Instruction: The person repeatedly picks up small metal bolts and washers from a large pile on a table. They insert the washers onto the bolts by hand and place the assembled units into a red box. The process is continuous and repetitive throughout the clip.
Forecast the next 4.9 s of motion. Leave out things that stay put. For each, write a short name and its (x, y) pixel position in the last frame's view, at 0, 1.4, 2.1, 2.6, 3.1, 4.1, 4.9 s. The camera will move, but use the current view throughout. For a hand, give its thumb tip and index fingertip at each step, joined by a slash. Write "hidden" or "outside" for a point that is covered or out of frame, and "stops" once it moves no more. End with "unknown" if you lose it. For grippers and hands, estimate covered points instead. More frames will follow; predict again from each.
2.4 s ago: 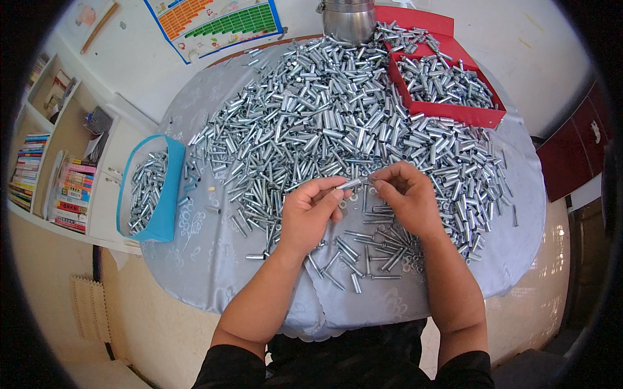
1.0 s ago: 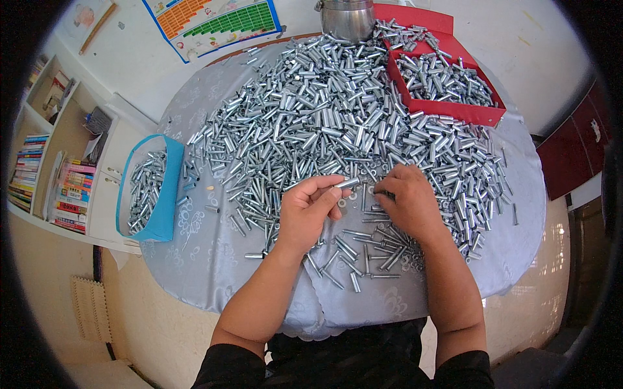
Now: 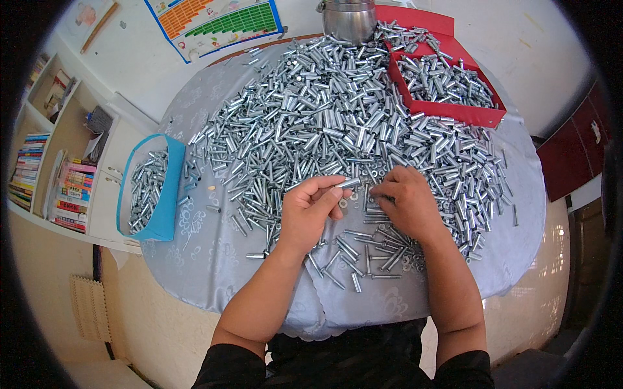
right hand: (383, 201)/(379, 194) (374, 189)/(374, 182) (372, 189)/(371, 180) (374, 196)/(375, 193) (375, 210)/(376, 203) (373, 192)/(371, 178) (371, 193)/(373, 192)

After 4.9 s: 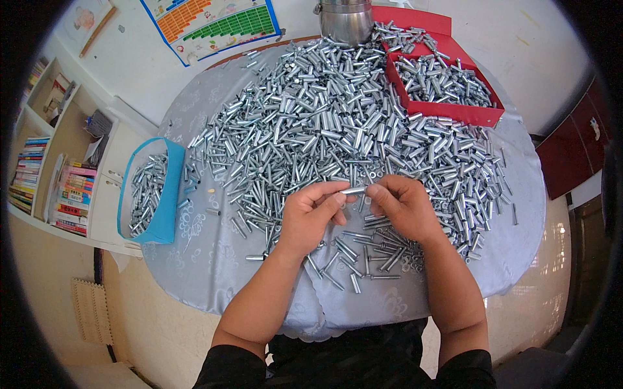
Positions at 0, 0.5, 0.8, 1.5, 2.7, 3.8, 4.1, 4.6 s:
silver bolt with sleeve: (353, 191) (353, 189) (352, 189) (352, 191) (411, 108) hidden hidden hidden
right hand: (370, 194)/(371, 193) (372, 188)/(370, 185) (372, 188)/(371, 184) (370, 194)/(370, 192) (422, 150)/(411, 145) (412, 158)/(402, 162) (393, 171)/(388, 171) (368, 203)/(364, 188)

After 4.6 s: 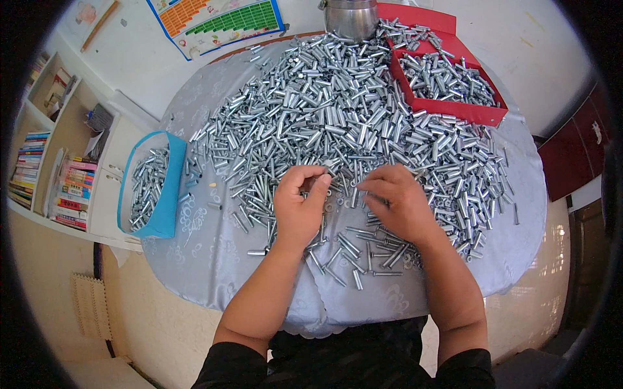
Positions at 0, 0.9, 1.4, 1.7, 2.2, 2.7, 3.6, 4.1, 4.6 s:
silver bolt: (326, 176) (341, 180) (340, 180) (340, 178) (349, 180) (351, 183) (347, 180) (348, 181) (353, 182)
silver metal sleeve: hidden (371, 180) (363, 183) (361, 178) (356, 179) (351, 183) (346, 180) (347, 181) (352, 182)
left hand: (326, 180)/(324, 173) (328, 179)/(332, 169) (328, 179)/(331, 168) (328, 179)/(330, 168) (335, 184)/(345, 173) (346, 192)/(348, 178) (338, 186)/(342, 175) (339, 188)/(343, 175) (342, 190)/(346, 177)
right hand: (372, 199)/(368, 184) (375, 189)/(372, 177) (372, 192)/(368, 178) (374, 187)/(371, 173) (374, 187)/(374, 178) (374, 187)/(375, 182) (377, 201)/(376, 193) (377, 200)/(376, 194) (379, 184)/(381, 180)

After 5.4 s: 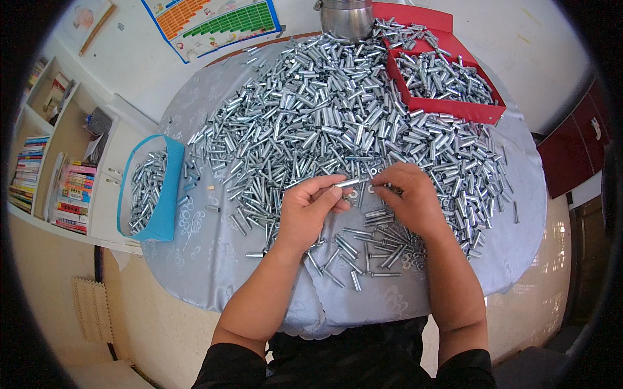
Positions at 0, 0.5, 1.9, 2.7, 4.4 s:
right hand: (379, 192)/(379, 186) (383, 206)/(378, 203) (372, 189)/(372, 182) (377, 180)/(375, 179) (379, 179)/(380, 169)

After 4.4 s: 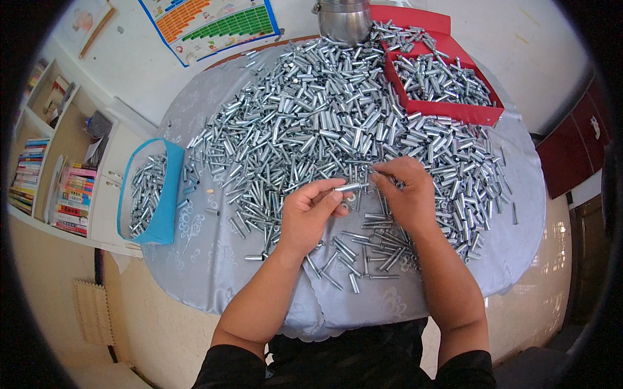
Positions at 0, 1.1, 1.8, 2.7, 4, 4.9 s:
small metal nut: (372, 172) (369, 190) (368, 187) (367, 188) (365, 190) hidden
left hand: (338, 194)/(343, 182) (341, 199)/(347, 186) (339, 195)/(346, 184) (338, 195)/(345, 184) (341, 198)/(346, 185) (304, 177)/(307, 169)
right hand: (378, 182)/(379, 172) (371, 188)/(373, 194) (372, 185)/(372, 191) (370, 190)/(370, 194) (369, 193)/(366, 190) (415, 152)/(402, 143)

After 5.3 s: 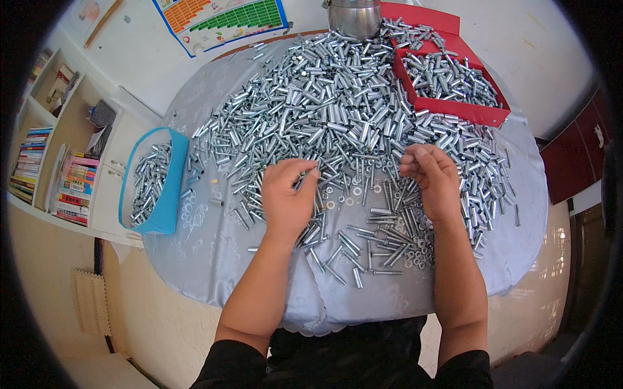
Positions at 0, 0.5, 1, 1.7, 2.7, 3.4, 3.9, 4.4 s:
silver bolt: hidden hidden (318, 169) (332, 169) (337, 172) (348, 175) (355, 178) (345, 174)
silver metal sleeve: hidden hidden hidden (363, 176) (361, 176) (359, 175) (357, 178) (345, 174)
left hand: (315, 176)/(312, 166) (319, 175)/(317, 169) (313, 167)/(311, 150) (316, 166)/(320, 155) (324, 171)/(329, 159) (336, 177)/(340, 165) (347, 186)/(351, 174) (335, 178)/(339, 170)
right hand: (421, 150)/(409, 150) (373, 191)/(364, 177) (367, 193)/(354, 176) (371, 187)/(370, 175) (373, 187)/(370, 173) (374, 182)/(373, 172) (375, 180)/(375, 181) (371, 186)/(373, 183)

